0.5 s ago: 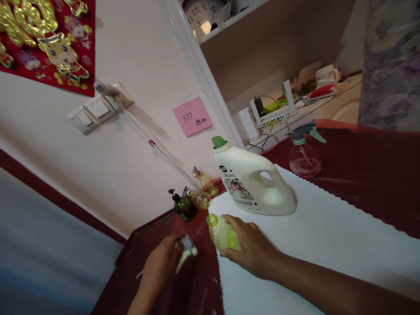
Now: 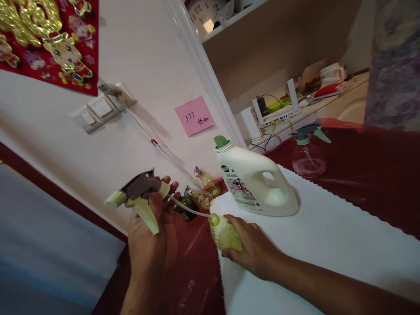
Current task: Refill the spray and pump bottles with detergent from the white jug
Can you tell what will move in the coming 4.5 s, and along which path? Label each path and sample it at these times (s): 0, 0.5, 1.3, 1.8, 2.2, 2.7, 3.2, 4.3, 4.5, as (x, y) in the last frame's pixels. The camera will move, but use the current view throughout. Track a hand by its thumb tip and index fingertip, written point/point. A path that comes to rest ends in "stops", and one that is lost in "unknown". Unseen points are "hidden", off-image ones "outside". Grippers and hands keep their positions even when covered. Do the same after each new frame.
grey and green spray head with tube: (140, 190) (184, 199) (205, 215) (204, 218) (200, 213) stops
left hand: (157, 187)/(157, 180) (198, 197)/(191, 192) (215, 217)/(209, 207) (213, 218)/(210, 207) (218, 217)/(207, 206) (212, 215)/(210, 204) (211, 215)/(212, 204) (207, 215)/(213, 209) (215, 216)/(210, 202)
right hand: (226, 253)/(223, 217) (226, 252)/(222, 217) (225, 253)/(222, 216) (209, 217)/(190, 206) (202, 214)/(197, 210) (201, 213)/(197, 209) stops

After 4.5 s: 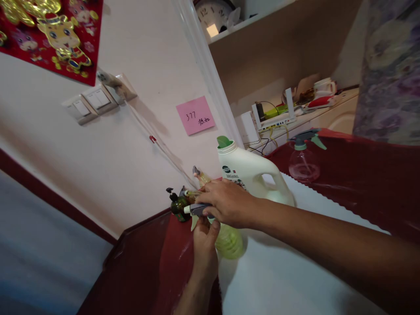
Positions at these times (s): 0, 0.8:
right hand: (203, 211)/(198, 206) (212, 209)/(198, 193)

